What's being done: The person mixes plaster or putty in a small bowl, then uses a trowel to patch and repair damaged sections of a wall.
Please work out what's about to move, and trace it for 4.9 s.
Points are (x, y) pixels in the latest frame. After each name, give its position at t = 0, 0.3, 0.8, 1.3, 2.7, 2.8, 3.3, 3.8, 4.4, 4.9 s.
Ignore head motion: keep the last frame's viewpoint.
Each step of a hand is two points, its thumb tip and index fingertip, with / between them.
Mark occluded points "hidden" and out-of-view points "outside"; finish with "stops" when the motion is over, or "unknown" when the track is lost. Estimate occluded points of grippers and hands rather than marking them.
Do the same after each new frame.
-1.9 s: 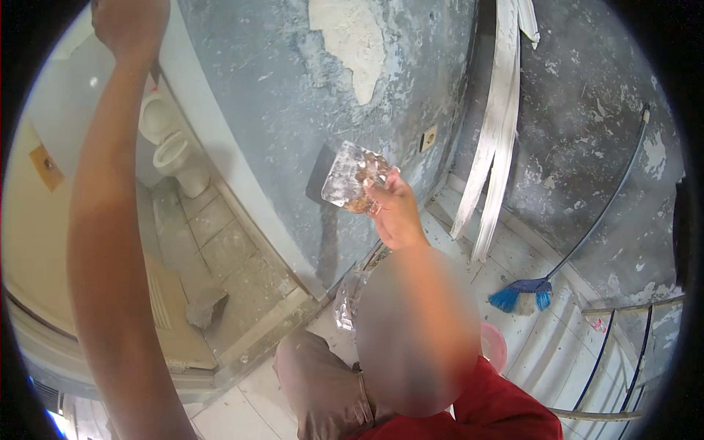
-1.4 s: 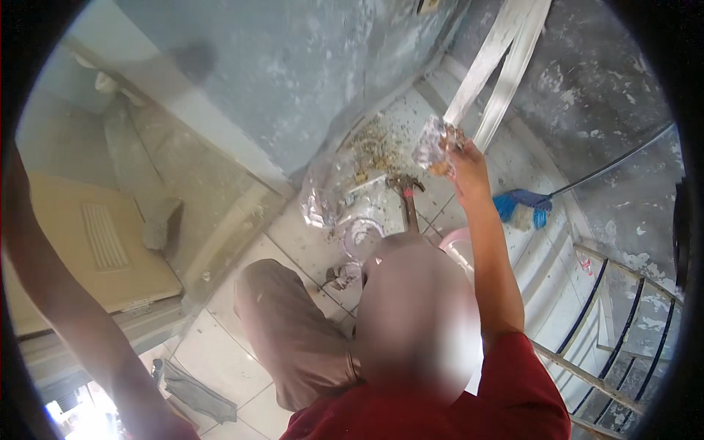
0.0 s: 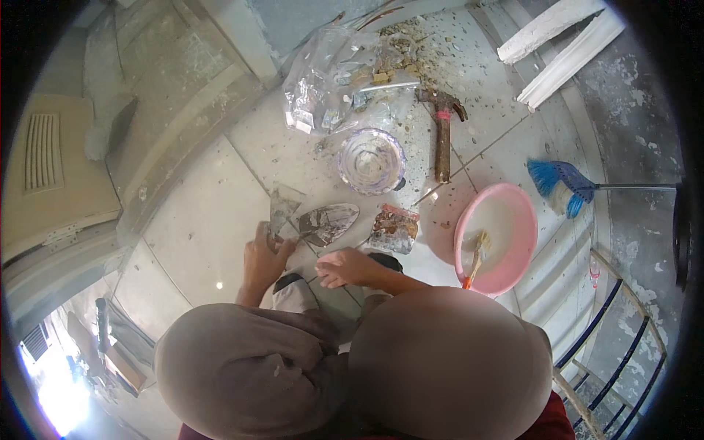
pointed trowel with wooden handle: (319, 227) (322, 230) (384, 176) (531, 188) (554, 278) (553, 276) (553, 282) (552, 245) (545, 243) (554, 248)
narrow putty knife: (282, 211) (281, 218) (289, 191) (287, 183) stops
small clear purple plaster bowl: (370, 161) (370, 161) (370, 161) (368, 158) (497, 205) (497, 205) (499, 202) (488, 237) (483, 245) (478, 215)
left hand: (293, 242)/(275, 231) (292, 248)/(286, 245) (279, 214)/(271, 207) (353, 174)/(343, 173) (516, 213)/(521, 201) (515, 214)/(521, 203) (522, 196)/(517, 185) (514, 217)/(504, 214) (495, 210)/(499, 205) (485, 186)/(502, 199)
right hand: (319, 264)/(319, 266) (304, 257)/(303, 256) (391, 216)/(388, 216) (557, 232)/(551, 209) (540, 309)/(546, 296) (539, 307)/(546, 293) (538, 315)/(545, 301) (531, 266)/(527, 263) (521, 260)/(520, 257) (527, 282)/(533, 273)

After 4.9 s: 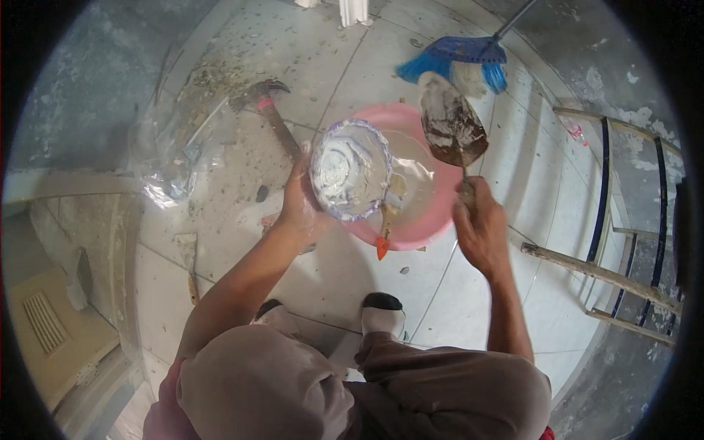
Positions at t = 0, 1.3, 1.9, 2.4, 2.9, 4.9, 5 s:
pointed trowel with wooden handle: (458, 140) (411, 179) (397, 209) (379, 225) (365, 235) (371, 203) (369, 203)
small clear purple plaster bowl: (350, 169) (355, 168) (355, 174) (352, 182) (336, 177) (340, 167) (337, 167)
left hand: (301, 145)/(346, 138) (353, 140)/(362, 140) (352, 156)/(368, 143) (336, 157)/(367, 144) (289, 146)/(333, 145) (303, 131)/(345, 138) (303, 130)/(343, 138)
right hand: (451, 202)/(457, 187) (454, 230)/(459, 226) (432, 246)/(435, 237) (420, 259)/(414, 252) (406, 267)/(395, 277) (430, 259)/(425, 227) (429, 261)/(423, 230)

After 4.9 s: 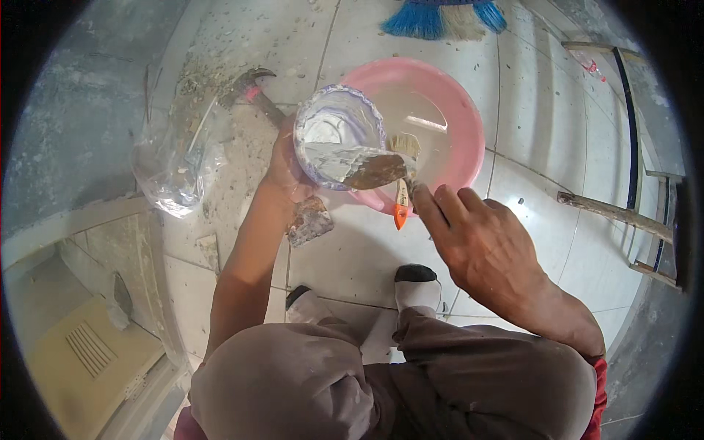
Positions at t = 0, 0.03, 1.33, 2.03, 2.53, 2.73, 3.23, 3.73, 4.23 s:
pointed trowel with wooden handle: (374, 169) (372, 169) (388, 146) (380, 154) (403, 126) (403, 143) (399, 164) (378, 189) (373, 189)
left hand: (289, 109)/(339, 106) (289, 108)/(338, 106) (294, 112)/(335, 112) (283, 107)/(331, 107) (304, 109)/(334, 117) (325, 114)/(352, 112) (321, 125)/(351, 108) (313, 121)/(347, 111) (298, 115)/(344, 108)
right hand: (453, 223)/(440, 187) (452, 225)/(438, 191) (466, 201)/(448, 161) (457, 203)/(440, 164) (476, 198)/(464, 162) (460, 208)/(461, 187) (454, 206)/(444, 183) (440, 230)/(423, 225) (443, 230)/(411, 228)

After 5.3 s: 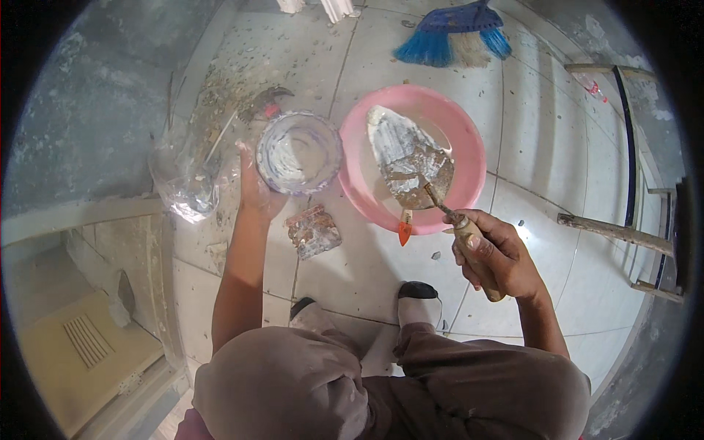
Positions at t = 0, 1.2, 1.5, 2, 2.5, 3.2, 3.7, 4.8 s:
rusty rectangular metal scraper: (313, 231) (315, 245) (276, 233) (231, 324) (299, 316) (300, 226) (296, 185) hidden
pointed trowel with wooden handle: (418, 173) (408, 175) (405, 165) (467, 183) (462, 211) (497, 175) (429, 150) (401, 91)
small clear purple plaster bowl: (299, 153) (277, 167) stops
left hand: (242, 138)/(288, 124) (306, 244)/(293, 222) (271, 223)/(279, 200) (233, 222)/(260, 173) (297, 192)/(332, 147) (286, 158)/(300, 108) (278, 154)/(293, 128) unknown
right hand: (469, 234)/(449, 223) (462, 228)/(440, 219) (454, 242)/(434, 219) (427, 279)/(449, 251) (490, 246)/(495, 243) (492, 249)/(509, 228) (443, 206)/(446, 182) unknown

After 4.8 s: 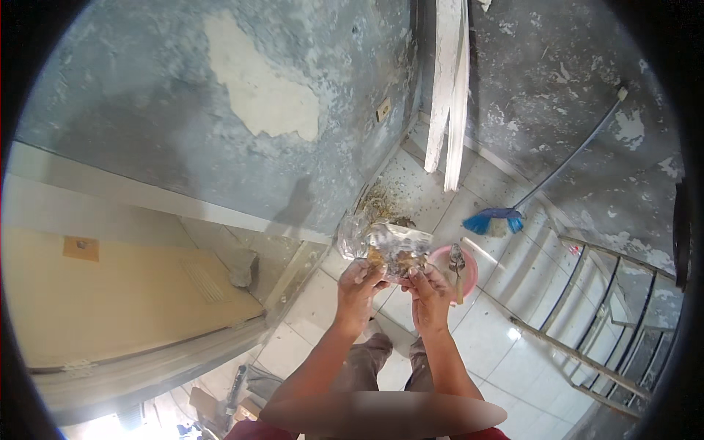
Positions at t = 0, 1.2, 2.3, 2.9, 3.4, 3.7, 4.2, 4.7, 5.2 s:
rusty rectangular metal scraper: (397, 252) (294, 114) (243, 61) (294, 96) (261, 50) outside (279, 58) outside outside
right hand: (416, 270)/(413, 265) (324, 114)/(315, 127) (258, 26)/(266, 55) (318, 83)/(313, 103) (278, 22)/(282, 47) outside (292, 39)/(284, 61) outside outside

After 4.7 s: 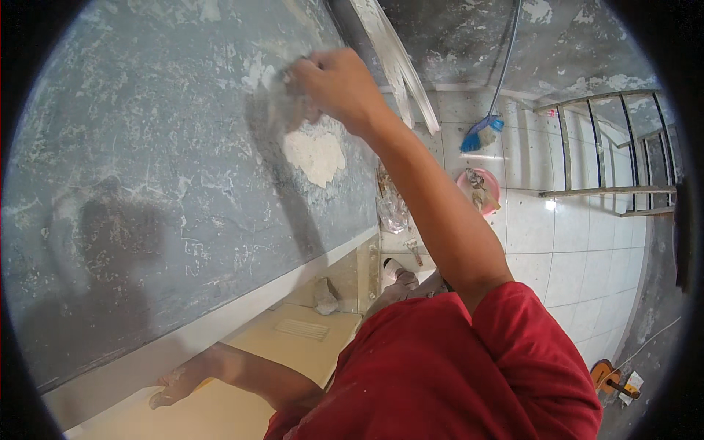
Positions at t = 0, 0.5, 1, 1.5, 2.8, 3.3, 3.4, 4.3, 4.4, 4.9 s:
rusty rectangular metal scraper: (289, 99) (271, 99) (307, 110) (279, 97) (283, 124) (278, 133) (291, 132) (305, 126) (313, 123) (332, 135)
right hand: (300, 68)/(299, 92) (289, 74)/(289, 96) (314, 91)/(312, 103) (298, 77)/(291, 82) (301, 128)/(297, 116) (301, 134)/(297, 121) (304, 139)/(297, 125) (321, 116)/(312, 122) (325, 110)/(318, 114) (350, 121)/(339, 118)

